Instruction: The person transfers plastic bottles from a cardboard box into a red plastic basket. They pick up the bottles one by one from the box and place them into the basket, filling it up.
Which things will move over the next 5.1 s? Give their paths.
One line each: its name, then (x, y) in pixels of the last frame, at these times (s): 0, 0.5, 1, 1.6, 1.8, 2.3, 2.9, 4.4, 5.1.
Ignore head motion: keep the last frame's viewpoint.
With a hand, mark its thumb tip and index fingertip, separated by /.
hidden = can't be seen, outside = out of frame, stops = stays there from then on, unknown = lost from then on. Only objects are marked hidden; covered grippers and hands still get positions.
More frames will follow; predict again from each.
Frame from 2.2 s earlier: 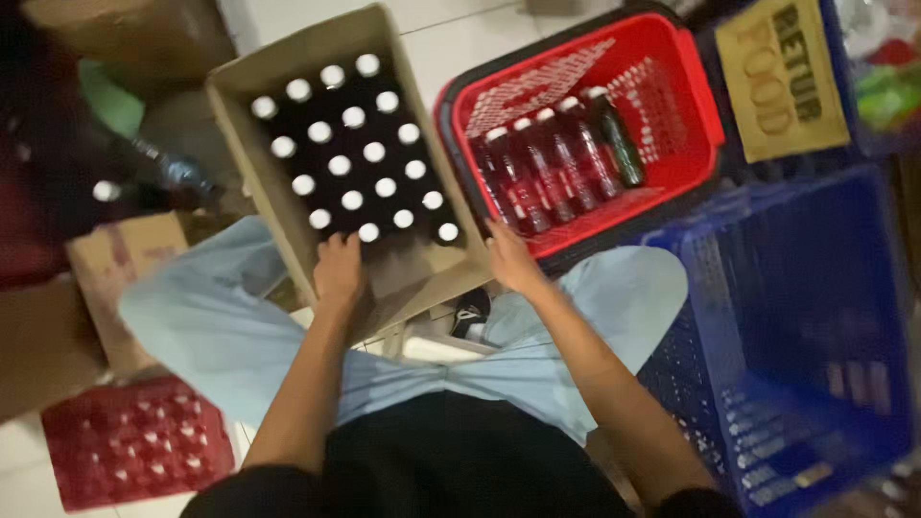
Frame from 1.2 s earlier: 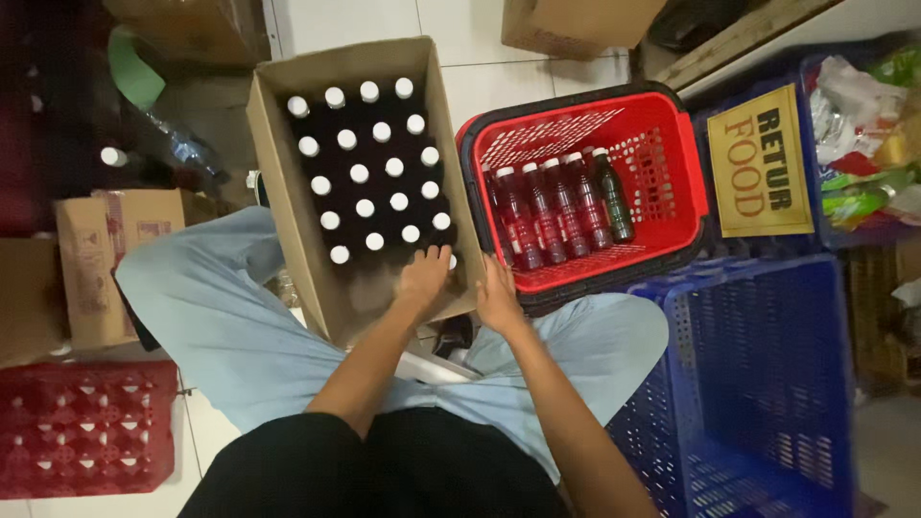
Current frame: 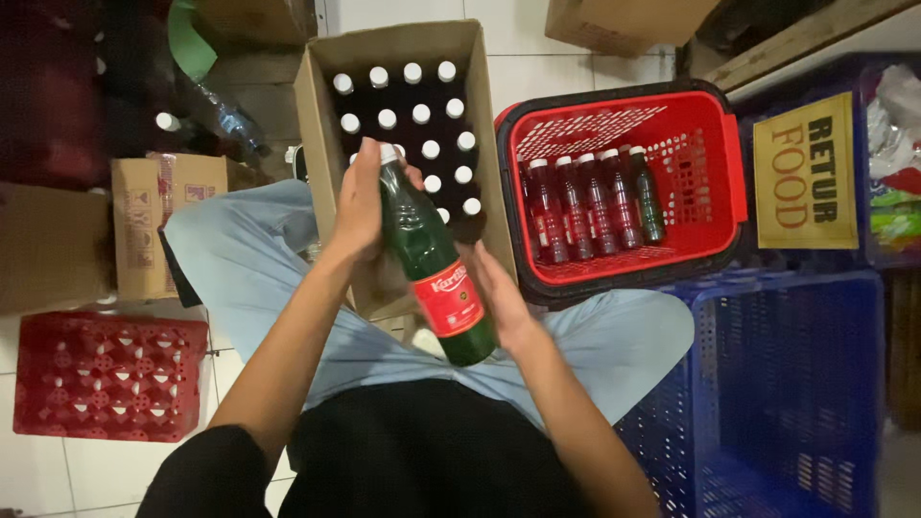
green bottle with red label: (435, 262) (433, 268) (555, 252) (568, 204) (536, 211) (530, 204) (531, 209) (534, 220) (534, 220)
red bottle with white cap: (371, 234) (371, 234) (371, 234) hidden hidden hidden hidden (375, 240) (414, 263)
left hand: (369, 146)/(408, 174) (389, 151)/(423, 175) (403, 213)/(389, 189) (402, 241)/(398, 206) (398, 242)/(396, 210) (394, 241)/(394, 214) (395, 241)/(397, 213) (379, 274)/(384, 238) (409, 275)/(411, 257)
right hand: (469, 252)/(448, 241) (469, 261)/(407, 291) (544, 272)/(546, 264) (553, 231)/(575, 218) (528, 235)/(547, 219) (528, 241)/(541, 217) (539, 241)/(547, 241) (498, 266)/(510, 223) (479, 265)/(492, 234)

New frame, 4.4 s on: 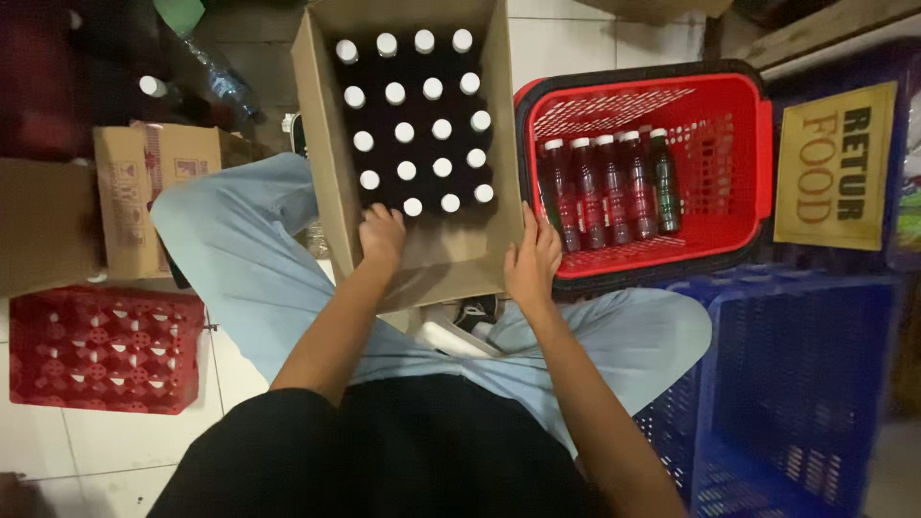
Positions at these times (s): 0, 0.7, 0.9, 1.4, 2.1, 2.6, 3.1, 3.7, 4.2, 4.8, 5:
red bottle with white cap: (380, 220) (427, 256) (456, 273) (449, 288) (553, 217) (596, 195) (566, 196) (575, 191) (575, 203) stops
red bottle with white cap: (413, 209) (413, 209) (413, 209) (413, 209) (413, 209) (413, 209) (413, 209) (413, 209) (419, 217) (465, 264) (468, 286)
left hand: (383, 255)/(390, 217) (422, 272)/(424, 251) (451, 272)/(445, 249) (432, 212)/(435, 221) (408, 184)/(408, 155) (411, 218)/(419, 206) (426, 222)/(418, 179) (425, 233)/(420, 203) (428, 231)/(411, 213) (479, 209)/(473, 197) (472, 208)/(459, 199)
right hand: (512, 257)/(528, 213) (495, 259)/(510, 227) (514, 238)/(486, 219) (469, 295)/(440, 292) (552, 267)/(579, 234) (591, 228)/(616, 216) (568, 234)/(587, 211) (567, 236)/(583, 215) (547, 237)/(549, 213) (486, 263)/(446, 267) (490, 284)/(440, 310)

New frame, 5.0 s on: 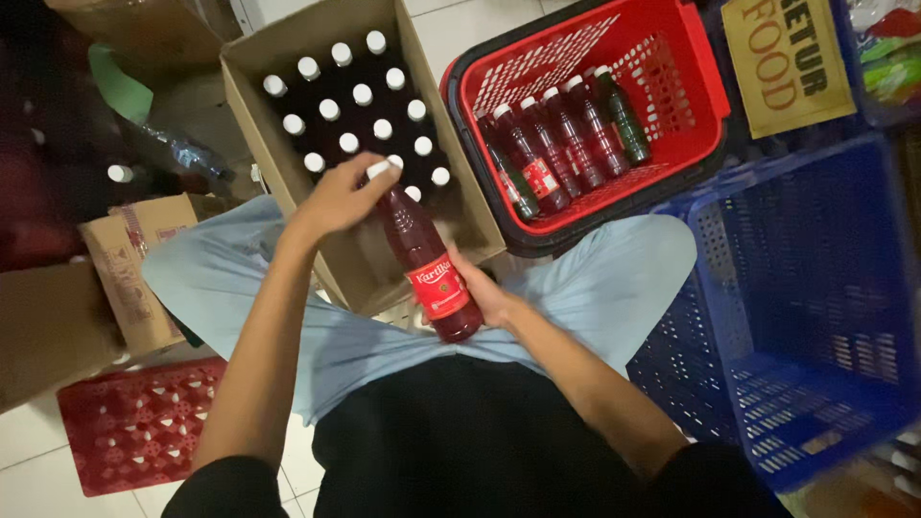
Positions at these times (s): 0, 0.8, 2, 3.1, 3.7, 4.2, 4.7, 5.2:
red bottle with white cap: (427, 256) (470, 222) (557, 143) stops
red bottle with white cap: (336, 178) (336, 178) (336, 178) (429, 190) (446, 243) (449, 243) (481, 212) (586, 112)
left hand: (401, 179)/(393, 178) (373, 175)/(370, 161) (324, 207)/(333, 194) (419, 195)/(414, 182) (415, 180)/(415, 182) (422, 178)/(422, 183) (410, 160)/(411, 138) (378, 212)/(376, 171)
right hand: (448, 249)/(413, 288) (465, 235)/(470, 223) (560, 162)/(575, 151) (482, 157)/(466, 144) (439, 243)/(423, 245) (446, 225)/(437, 252) (492, 212)/(474, 232) (578, 134)/(604, 131)

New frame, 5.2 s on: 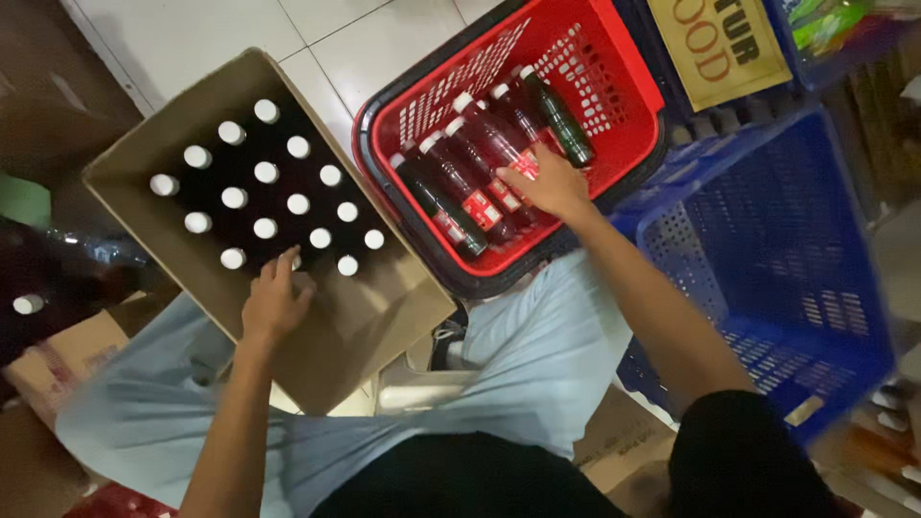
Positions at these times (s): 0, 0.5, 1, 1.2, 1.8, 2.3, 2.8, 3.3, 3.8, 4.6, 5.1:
green bottle with red label: (347, 266) (347, 266) (347, 266) (347, 266) (347, 266) (340, 280) (336, 402) (372, 361) (377, 352) (510, 179) (535, 142)
left hand: (309, 300)/(296, 255) (307, 279)/(298, 258) (303, 278)/(298, 256) (304, 277)/(297, 258) (361, 279)/(355, 250) (340, 298)/(334, 285) (334, 415)/(321, 393) (343, 310)/(304, 286) (342, 307)/(293, 274) (418, 360)/(402, 319) (408, 358)/(404, 339)
right hand: (502, 180)/(531, 164) (513, 170)/(539, 147) (525, 178)/(536, 153) (517, 168)/(525, 159) (429, 293)/(428, 257) (438, 291)/(437, 257) (379, 310)/(350, 301) (386, 360)/(368, 405) (372, 413)/(377, 374) (506, 197)/(529, 173) (531, 169)/(557, 137)

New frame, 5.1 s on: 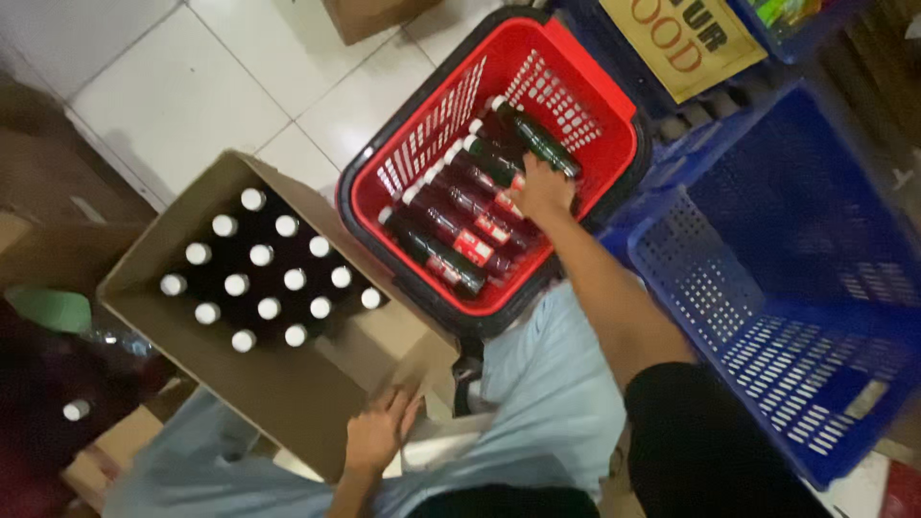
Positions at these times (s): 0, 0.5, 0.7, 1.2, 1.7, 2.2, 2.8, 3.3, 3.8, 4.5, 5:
red bottle with torn label: (371, 299) (371, 299) (371, 299) (371, 299) (371, 299) (376, 293) (356, 344) (344, 410) (362, 397) (472, 193) (534, 134)
left hand: (419, 411)/(413, 391) (416, 417)/(412, 392) (416, 413)/(410, 389) (421, 408)/(412, 392) (372, 357)/(361, 331) (385, 307)/(365, 291) (369, 357)/(353, 339) (252, 389)/(270, 393) (271, 363)/(289, 357) (434, 394)/(416, 380) (437, 396)/(425, 393)
right hand: (509, 200)/(530, 164) (504, 179)/(518, 156) (500, 181)/(519, 157) (466, 240)/(476, 218) (403, 327)/(415, 285) (412, 329)/(414, 282) (408, 334)/(414, 286) (330, 399)/(351, 381) (343, 403)/(352, 404) (469, 225)/(491, 195) (527, 164)/(550, 132)

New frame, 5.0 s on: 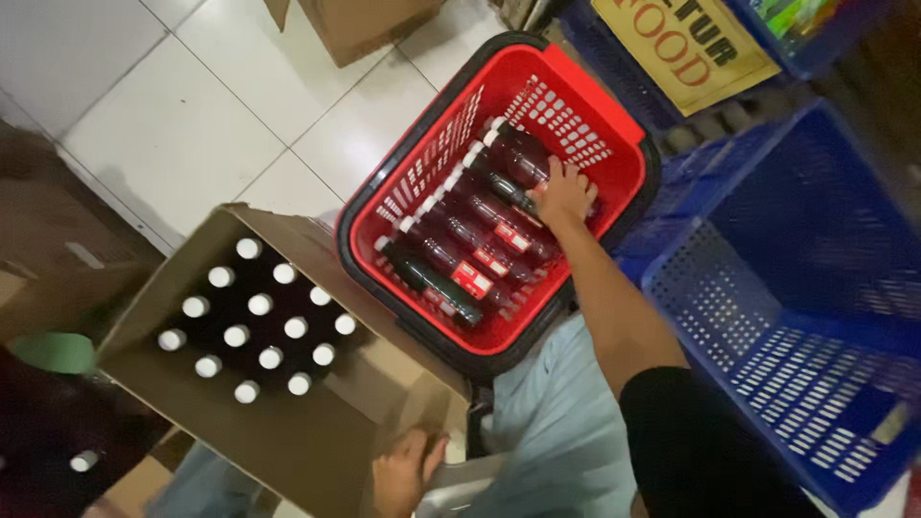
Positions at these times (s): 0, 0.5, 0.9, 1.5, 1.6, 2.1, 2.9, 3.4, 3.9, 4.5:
green bottle with red label: (299, 384) (299, 384) (299, 384) (299, 384) (299, 384) (302, 385) (266, 450) outside (358, 471) (529, 200)
left hand: (446, 449)/(434, 446) (441, 451)/(429, 441) (440, 452)/(421, 452) (433, 457)/(423, 446) (401, 446)/(407, 437) (311, 411)/(282, 395) (221, 495)/(207, 479) outside (233, 514)/(255, 458) (428, 448)/(416, 446)
right hand: (532, 199)/(555, 165) (528, 188)/(544, 165) (514, 215)/(539, 193) (422, 354)/(414, 317) (422, 358)/(415, 327) (431, 375)/(428, 344) (398, 399)/(398, 363) (361, 516)/outside outside/(377, 500) (533, 247)/(567, 205)

